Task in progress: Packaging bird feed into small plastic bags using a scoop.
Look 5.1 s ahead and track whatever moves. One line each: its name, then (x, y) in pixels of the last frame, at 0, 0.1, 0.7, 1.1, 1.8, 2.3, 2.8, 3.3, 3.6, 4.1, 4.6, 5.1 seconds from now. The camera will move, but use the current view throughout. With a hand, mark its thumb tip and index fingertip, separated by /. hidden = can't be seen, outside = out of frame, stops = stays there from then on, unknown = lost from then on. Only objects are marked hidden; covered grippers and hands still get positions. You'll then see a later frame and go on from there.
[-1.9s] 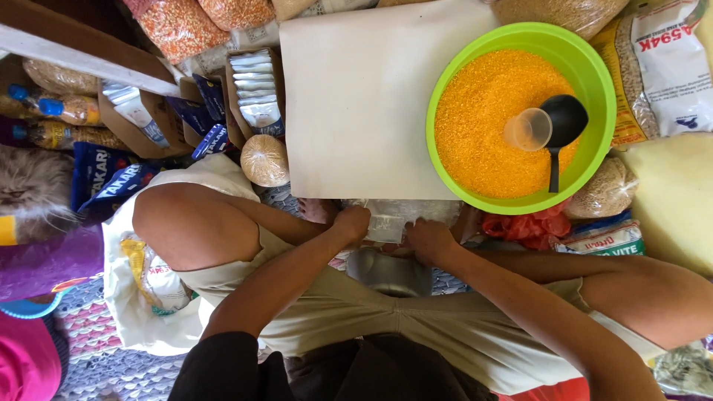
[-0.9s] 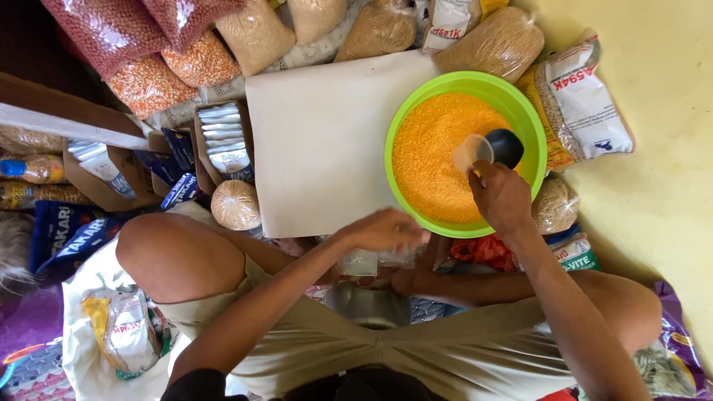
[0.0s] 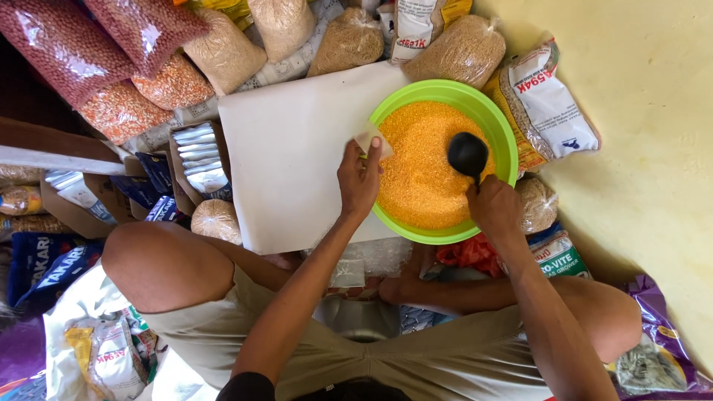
clear plastic measuring cup: (374, 145) (378, 146) (381, 144) (409, 149) (418, 172) (401, 162) (401, 161) (431, 150) (443, 152) (443, 149) (437, 142) (418, 143)
black plastic ladle: (468, 156) (465, 157) (453, 123) (451, 129) (451, 129) (454, 129) (447, 140) (475, 137) (472, 138) (468, 129) (479, 119) (460, 156)
left hand: (376, 141)/(371, 141) (382, 143)/(372, 143) (381, 141)/(372, 131) (420, 151)/(402, 138) (418, 161)/(416, 162) (392, 150)/(397, 157) (389, 148)/(396, 156) (413, 141)/(426, 147) (429, 140)/(440, 145) (427, 136)/(440, 143) (417, 133)/(429, 141) (399, 132)/(410, 138)
right hand: (473, 187)/(486, 197) (481, 183)/(491, 190) (477, 140)/(478, 132) (469, 139)/(485, 121) (418, 192)/(426, 147) (469, 141)/(481, 142) (470, 140)/(471, 143) (503, 145)/(510, 141) (497, 139)/(515, 144) (500, 134)/(499, 149) (507, 128)/(512, 132) (481, 157)/(483, 158)

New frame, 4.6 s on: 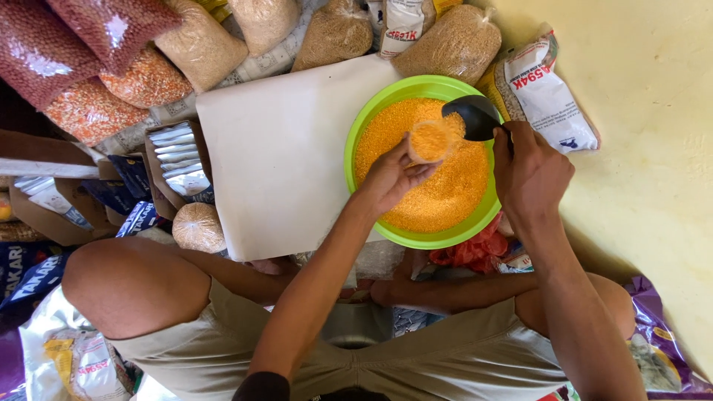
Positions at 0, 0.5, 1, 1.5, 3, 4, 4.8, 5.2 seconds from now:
clear plastic measuring cup: (429, 143) (410, 144) (431, 140) (440, 142) (435, 144) (442, 150) (440, 176) (441, 170)
black plastic ladle: (474, 119) (453, 155) (472, 129) (470, 125) (463, 127) (447, 146) stops
left hand: (407, 133)/(421, 140) (387, 133)/(401, 138) (414, 129)/(427, 136) (422, 133)/(429, 142) (415, 138)/(424, 141) (420, 137)/(424, 151) (396, 140)/(388, 139) (349, 282)/(345, 279)
right hand: (503, 129)/(508, 133) (475, 155)/(477, 157) (508, 141)/(505, 135) (502, 136)/(500, 138) (497, 139)/(495, 133) (423, 180)/(455, 122) (433, 200)/(436, 152) (433, 199)/(438, 149)

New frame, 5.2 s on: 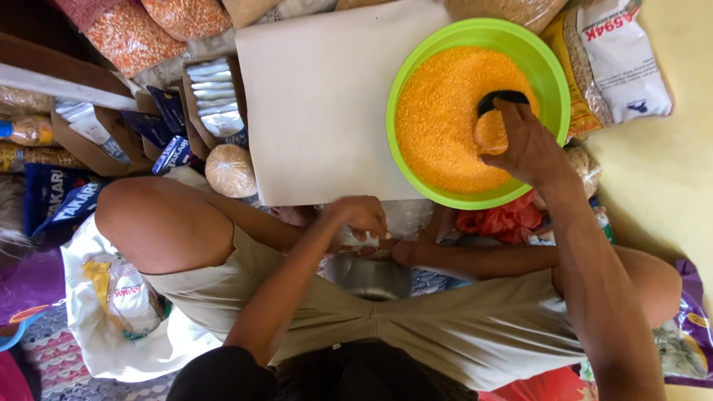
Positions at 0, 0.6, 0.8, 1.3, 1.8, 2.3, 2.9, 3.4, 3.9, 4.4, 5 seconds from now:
small clear plastic bag: hidden (377, 223) (392, 246) (377, 174) (333, 149) (354, 145) (360, 135) (349, 131) (346, 142) (352, 134) (351, 140)
left hand: (382, 239)/(377, 236) (402, 236)/(401, 243) (415, 237)/(414, 236) (396, 177)/(375, 151) (342, 145)/(340, 135) (350, 143)/(355, 143) (346, 133)/(346, 141) (344, 126)/(333, 123) (344, 135)/(336, 139) (346, 140)/(332, 127) (337, 128)/(330, 120)
right hand: (485, 161)/(498, 105) (492, 146)/(504, 113) (458, 210)/(444, 177) (402, 159)/(417, 159) (359, 176)/(378, 188) (343, 174)/(354, 180) (385, 148)/(382, 145) (363, 137)/(367, 129) (364, 138)/(361, 144) (359, 155)/(377, 131) (475, 145)/(515, 114)

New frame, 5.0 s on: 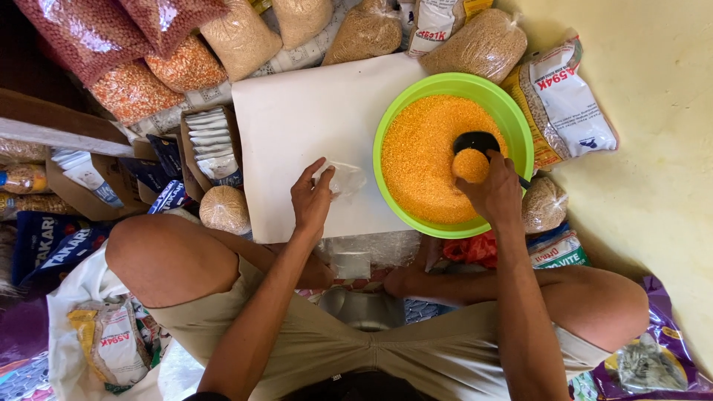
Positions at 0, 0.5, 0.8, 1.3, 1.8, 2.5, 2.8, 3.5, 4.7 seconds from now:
clear plastic measuring cup: (470, 166) (470, 161) (413, 164) (327, 171) (325, 169) (325, 162) (319, 161) (313, 148) (404, 158)
small clear plastic bag: (345, 179) (348, 173) (350, 168) (329, 155) (323, 149) (319, 151) (315, 150) (322, 161) (327, 168)
left hand: (333, 169)/(325, 161) (333, 158)/(329, 157) (329, 154)/(327, 154) (306, 151)/(314, 150) (311, 158)/(318, 159) (308, 157)/(313, 150) (302, 157)/(309, 151) (300, 155)/(309, 154) (395, 143)/(400, 155)
right hand: (457, 182)/(489, 154) (454, 175)/(487, 150) (404, 185)/(426, 142) (326, 193)/(337, 155) (328, 191)/(335, 157) (331, 185)/(335, 146) (330, 181)/(327, 148) (313, 162)/(327, 138) (496, 160)/(517, 157)

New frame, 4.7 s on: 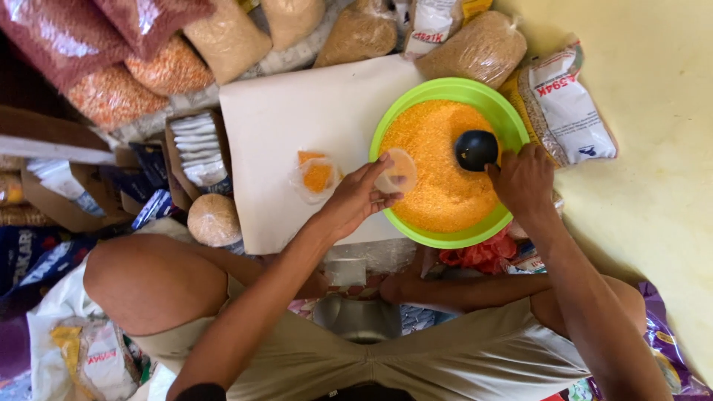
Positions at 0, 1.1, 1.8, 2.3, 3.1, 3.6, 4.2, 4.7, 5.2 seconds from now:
clear plastic measuring cup: (396, 172) (407, 176) (427, 169) (464, 164) (466, 160) (456, 158) (440, 158) (460, 156) (462, 155)
black plastic ladle: (477, 151) (495, 142) (487, 178) (504, 154) (497, 145) (513, 131) (494, 152) (499, 147) (494, 144)
left hand: (386, 156)/(392, 166) (400, 168)/(400, 165) (419, 160)/(417, 155) (454, 161)/(453, 152) (453, 149)/(455, 147) (440, 152)/(445, 149) (425, 157)/(430, 148) (447, 151)/(452, 149) (448, 150)/(453, 148)
right hand: (489, 166)/(510, 164) (520, 158)/(524, 144) (512, 179)/(513, 180) (536, 167)/(534, 156) (530, 164)/(525, 152) (546, 151)/(545, 141) (519, 169)/(514, 163) (532, 166)/(528, 154) (529, 166)/(523, 152)

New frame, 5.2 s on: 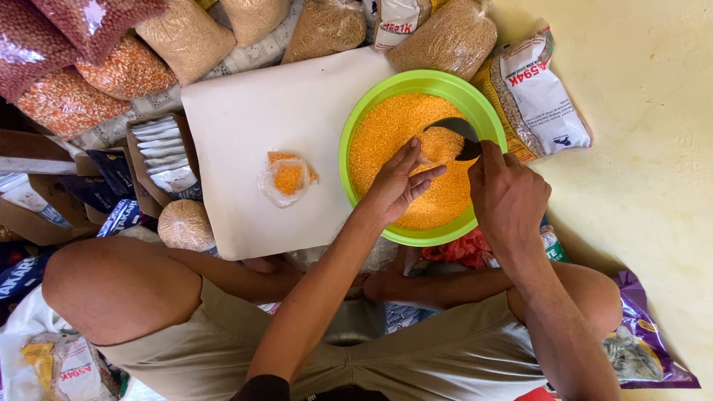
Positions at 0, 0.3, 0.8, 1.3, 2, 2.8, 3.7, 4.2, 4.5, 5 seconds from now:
clear plastic measuring cup: (431, 149) (432, 147) (420, 158) (428, 162) (429, 169) (432, 168) (423, 169) (383, 171) (319, 184) (283, 182)
black plastic ladle: (457, 137) (460, 127) (458, 137) (451, 143) (441, 145) (468, 127) (462, 160) (455, 151) stops
small clear plastic bag: (285, 177) (285, 177) (285, 177) (285, 177) (285, 177) (285, 177) (285, 177) (285, 177) (286, 172) (285, 158)
left hand: (416, 144)/(423, 142) (413, 145)/(422, 146) (397, 143)/(409, 157) (407, 144)/(416, 164) (402, 137)/(426, 165) (409, 149)/(424, 172) (399, 146)/(419, 164) (358, 149)/(374, 177) (278, 166)/(255, 148) (264, 158)/(271, 156)
right hand: (492, 158)/(487, 144) (495, 151)/(488, 131) (497, 158)/(490, 139) (493, 160)/(484, 149) (481, 164)/(474, 149) (501, 149)/(498, 134) (482, 161)/(498, 156) (366, 200)/(385, 146) (312, 212)/(319, 158) (274, 201)/(286, 162)

